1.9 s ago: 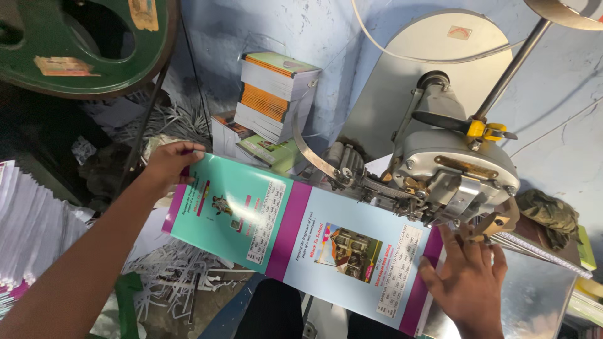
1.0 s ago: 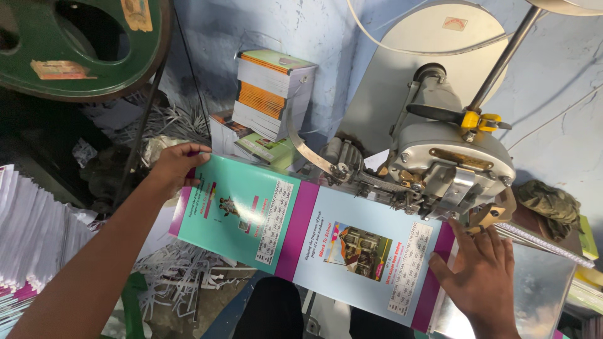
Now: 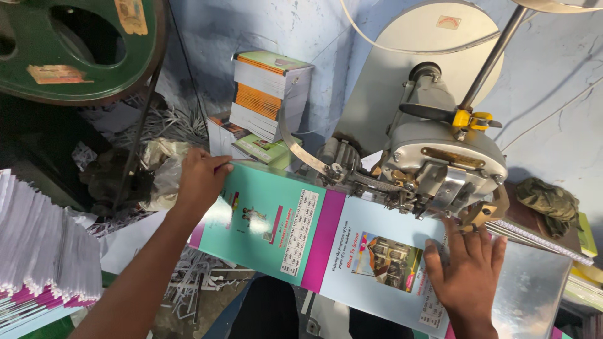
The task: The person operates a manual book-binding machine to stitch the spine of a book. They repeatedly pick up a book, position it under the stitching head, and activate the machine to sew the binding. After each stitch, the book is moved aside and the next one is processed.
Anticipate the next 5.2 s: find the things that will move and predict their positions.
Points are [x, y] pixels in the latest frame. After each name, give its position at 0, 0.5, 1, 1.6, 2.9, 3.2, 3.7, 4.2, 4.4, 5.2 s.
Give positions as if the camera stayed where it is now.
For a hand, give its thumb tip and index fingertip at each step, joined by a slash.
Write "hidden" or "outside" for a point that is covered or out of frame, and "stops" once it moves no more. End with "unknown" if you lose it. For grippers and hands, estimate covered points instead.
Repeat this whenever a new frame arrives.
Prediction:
teal and blue book with purple bands: [324, 241] [342, 246] [346, 244] [368, 252] [390, 256] [402, 261] [423, 267] [435, 271] [434, 269] [462, 280]
left hand: [230, 168]/[229, 157] [245, 172]/[243, 160] [248, 172]/[245, 159] [269, 178]/[267, 163] [278, 190]/[273, 170] [287, 194]/[285, 179] [301, 201]/[304, 188] [311, 206]/[314, 191] [311, 205]/[314, 190] [335, 212]/[342, 198]
right hand: [429, 248]/[448, 218] [449, 252]/[471, 234] [448, 246]/[476, 229] [434, 244]/[448, 215] [459, 244]/[477, 225] [441, 237]/[470, 215] [433, 245]/[447, 215] [444, 246]/[460, 218] [444, 245]/[460, 217] [424, 244]/[440, 215]

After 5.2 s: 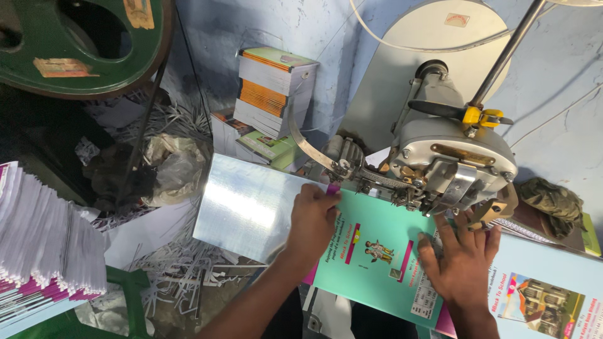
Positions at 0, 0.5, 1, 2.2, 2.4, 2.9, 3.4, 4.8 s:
teal and blue book with purple bands: [459, 280] [476, 286] [488, 289] [536, 292] [542, 293] [547, 295] [548, 311] [546, 307]
left hand: [333, 211]/[341, 197] [346, 218]/[355, 204] [355, 222]/[365, 207] [389, 236]/[394, 215] [391, 238]/[398, 215] [396, 240]/[401, 219] [397, 247]/[407, 219] [416, 258]/[420, 219]
right hand: [421, 244]/[439, 215] [437, 248]/[457, 219] [448, 250]/[469, 228] [434, 245]/[450, 212] [438, 245]/[455, 214] [443, 245]/[460, 216] [470, 268]/[476, 222] [559, 285]/[553, 261]

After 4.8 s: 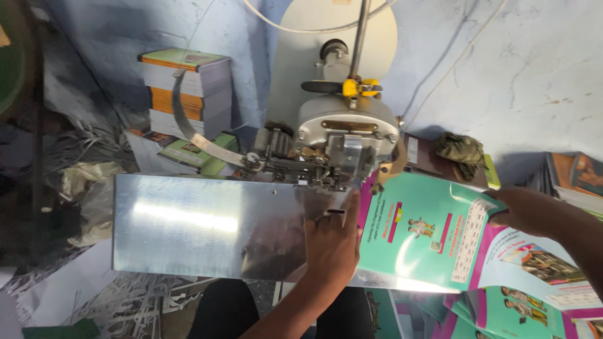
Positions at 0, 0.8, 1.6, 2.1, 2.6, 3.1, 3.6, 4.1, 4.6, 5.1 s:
teal and blue book with purple bands: [482, 247] [586, 263] outside [556, 327] [559, 323] [559, 323] [559, 323] [559, 323] hidden hidden
left hand: [358, 234]/[353, 196] [394, 263]/[380, 215] [386, 265]/[372, 212] [387, 267]/[373, 214] [392, 260]/[377, 219] [312, 233]/[304, 208] [240, 224]/[225, 198] [195, 234]/[183, 211] [114, 254]/[96, 234] outside
right hand: [492, 223]/[485, 203] outside outside [561, 333]/[560, 312] [518, 250]/[533, 234] [388, 225]/[393, 203] [299, 217]/[295, 198] [226, 214]/[210, 197] [178, 214]/[165, 188] [178, 219]/[166, 192]

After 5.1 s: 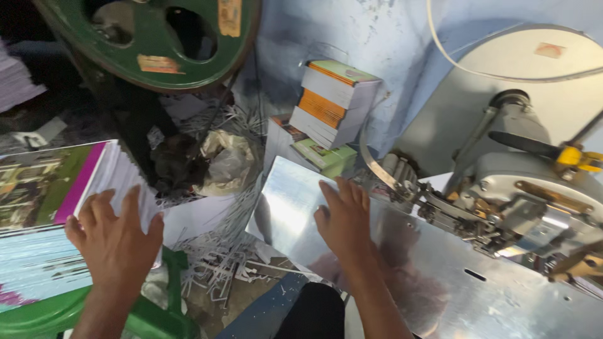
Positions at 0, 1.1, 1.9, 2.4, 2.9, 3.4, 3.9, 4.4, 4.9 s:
teal and blue book with purple bands: [38, 186] outside [4, 206] [71, 208] [105, 206] [107, 206] [121, 208] [175, 222] [219, 215]
left hand: [160, 218]/[133, 188] [100, 224]/[78, 204] [173, 225]/[174, 208] [242, 247]/[224, 214] [198, 180]/[192, 150] [198, 173]/[191, 153] [207, 174]/[196, 161] [236, 172]/[231, 166] [190, 153]/[177, 155]
right hand: [322, 209]/[323, 183] [320, 209]/[322, 183] [284, 197]/[290, 183] [236, 209]/[230, 203] [257, 215]/[257, 197] [260, 215]/[264, 199] [262, 226]/[259, 222] [315, 243]/[310, 234] [356, 250]/[351, 241]

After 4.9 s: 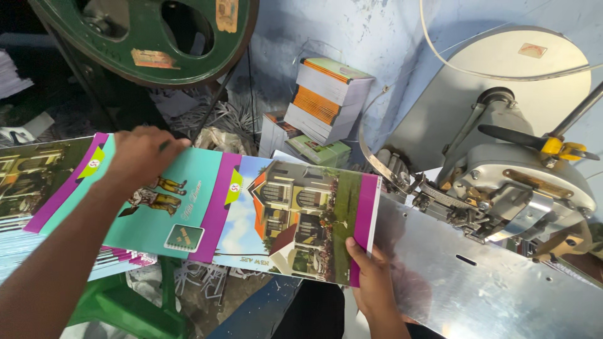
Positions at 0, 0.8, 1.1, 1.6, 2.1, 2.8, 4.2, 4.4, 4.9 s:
teal and blue book with purple bands: [217, 207] [221, 208] [226, 203] [236, 190] [230, 195] [225, 200] [225, 159] [227, 158] [229, 153]
left hand: [185, 147]/[171, 149] [110, 143]/[81, 140] [86, 159]/[75, 163] [74, 169]/[76, 145] [85, 159]/[84, 148] [83, 160]/[83, 148] [108, 87]/[107, 77] [111, 87]/[111, 79] [124, 82]/[126, 69]
right hand: [352, 241]/[346, 233] [357, 246]/[350, 236] [360, 245]/[352, 237] [372, 240]/[365, 235] [392, 258]/[365, 229] [367, 278]/[369, 235] [368, 243]/[360, 212] [370, 243]/[352, 212] [360, 232]/[345, 203]

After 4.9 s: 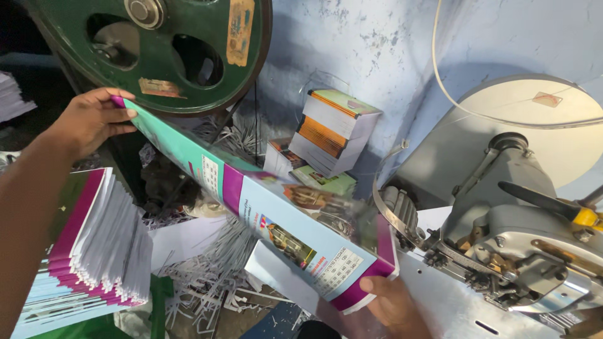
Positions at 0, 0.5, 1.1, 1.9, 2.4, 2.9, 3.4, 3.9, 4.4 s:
teal and blue book with purple bands: [233, 188] [255, 220] [290, 245] [330, 263] [340, 264] [343, 266] [344, 267] [351, 270] [375, 285]
left hand: [130, 111]/[133, 98] [179, 139]/[182, 132] [225, 166]/[230, 157] [255, 180]/[261, 173] [260, 181]/[268, 174] [262, 182]/[270, 174] [264, 183]/[267, 168] [266, 186]/[269, 175] [286, 197]/[290, 180]
right hand: [368, 281]/[352, 245] [378, 263]/[369, 255] [415, 292]/[436, 321] [469, 310]/[523, 294] [482, 317]/[515, 290] [486, 319]/[520, 291] [487, 318]/[523, 293] [492, 324]/[507, 291] [518, 338]/[540, 310]

